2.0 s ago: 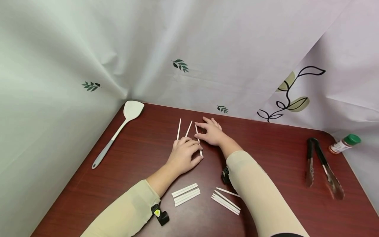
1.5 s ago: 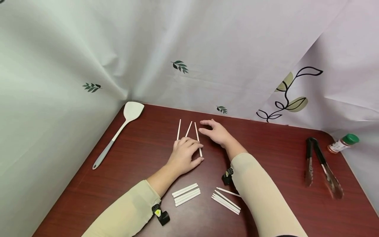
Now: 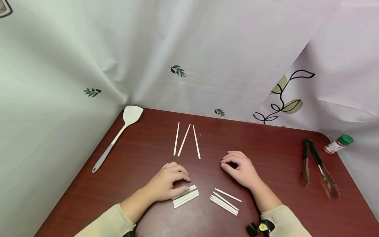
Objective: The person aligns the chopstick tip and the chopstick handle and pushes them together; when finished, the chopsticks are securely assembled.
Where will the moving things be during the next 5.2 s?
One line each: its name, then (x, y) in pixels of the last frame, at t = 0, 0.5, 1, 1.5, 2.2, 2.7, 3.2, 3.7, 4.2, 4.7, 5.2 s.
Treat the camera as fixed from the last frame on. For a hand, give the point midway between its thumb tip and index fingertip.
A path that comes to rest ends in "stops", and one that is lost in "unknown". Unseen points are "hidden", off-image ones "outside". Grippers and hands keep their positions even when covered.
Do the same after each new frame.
white chopstick handle: (188, 189) (187, 190) (189, 191) (191, 190) (194, 185) (200, 194) (201, 199) (202, 200) (202, 201) (203, 202) (203, 193)
white chopstick tip: (228, 195) (224, 193) (226, 197) (226, 196) (232, 190) (221, 198) (220, 203) (219, 204) (218, 204) (217, 205) (224, 193)
left hand: (187, 188) (187, 193) (191, 194) (190, 193) (195, 187) (201, 198) (203, 204) (203, 206) (204, 206) (204, 208) (200, 197)
right hand: (220, 166) (217, 192) (216, 199) (217, 199) (222, 191) (213, 202) (211, 206) (211, 207) (210, 208) (209, 208) (218, 197)

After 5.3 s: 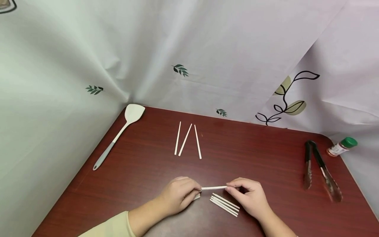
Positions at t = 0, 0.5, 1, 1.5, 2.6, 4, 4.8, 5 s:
white chopstick handle: (204, 189) (208, 183) (210, 167) (209, 163) (207, 153) stops
white chopstick tip: (225, 188) (232, 172) (225, 150) (218, 149) (211, 136) stops
left hand: (199, 194) (200, 193) (205, 173) (204, 175) (204, 162) (198, 159) (192, 180) (192, 185)
right hand: (225, 191) (233, 169) (228, 148) (216, 150) (206, 149) (203, 152) (217, 173) (219, 181)

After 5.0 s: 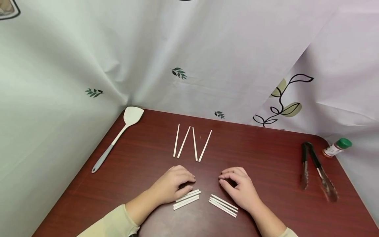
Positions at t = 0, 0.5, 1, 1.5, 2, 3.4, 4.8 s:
white chopstick handle: (192, 192) (189, 193) (189, 193) (189, 191) (192, 188) (201, 197) (201, 201)
white chopstick tip: (224, 201) (224, 201) (224, 201) (225, 198) (224, 193) (220, 200) (219, 205)
left hand: (191, 186) (193, 195) (192, 197) (192, 197) (193, 189) (202, 202) (203, 208)
right hand: (218, 182) (215, 203) (215, 204) (217, 202) (216, 194) (211, 202) (210, 206)

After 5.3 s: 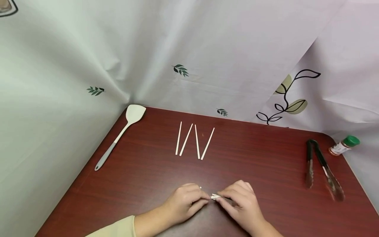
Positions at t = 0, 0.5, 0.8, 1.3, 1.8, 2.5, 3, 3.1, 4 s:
white chopstick handle: (205, 198) (208, 193) (210, 188) (213, 178) (216, 169) (216, 168) (219, 164) (219, 163) (223, 159)
white chopstick tip: (224, 197) (226, 186) (233, 176) (228, 159) (227, 149) (222, 148) (218, 145) (218, 144) (219, 138)
left hand: (207, 204) (206, 199) (206, 195) (211, 187) (216, 178) (216, 177) (218, 172) (218, 171) (221, 164)
right hand: (215, 201) (223, 190) (230, 176) (229, 156) (228, 146) (220, 145) (216, 148) (216, 147) (217, 144)

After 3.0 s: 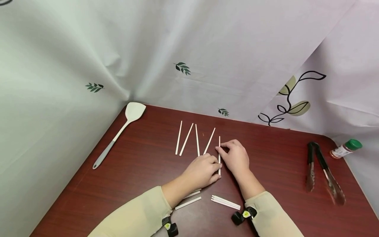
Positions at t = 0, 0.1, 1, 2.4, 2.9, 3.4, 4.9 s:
white chopstick handle: (220, 165) (220, 164) (223, 160) stops
left hand: (219, 173) (219, 172) (222, 165) (212, 175) (198, 188) (195, 194) (196, 198)
right hand: (217, 148) (216, 148) (218, 145) (230, 155) (228, 177) (218, 199) (218, 203)

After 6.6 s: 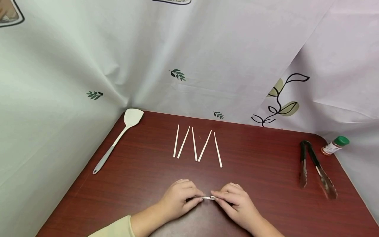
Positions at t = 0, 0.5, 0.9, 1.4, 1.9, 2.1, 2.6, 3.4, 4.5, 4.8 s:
white chopstick handle: (199, 197) (199, 196) (200, 196) (200, 199) (202, 200) (202, 200) (203, 196) (212, 194) (229, 168) (228, 165)
white chopstick tip: (220, 199) (220, 200) (220, 200) (219, 201) (219, 201) (219, 200) (221, 192) (228, 176) (233, 151) (231, 148)
left hand: (201, 201) (202, 201) (202, 201) (203, 203) (204, 204) (205, 204) (203, 200) (210, 203) (228, 180) (227, 175)
right hand: (211, 199) (210, 202) (210, 204) (210, 203) (210, 203) (210, 203) (218, 196) (227, 174) (231, 148) (230, 147)

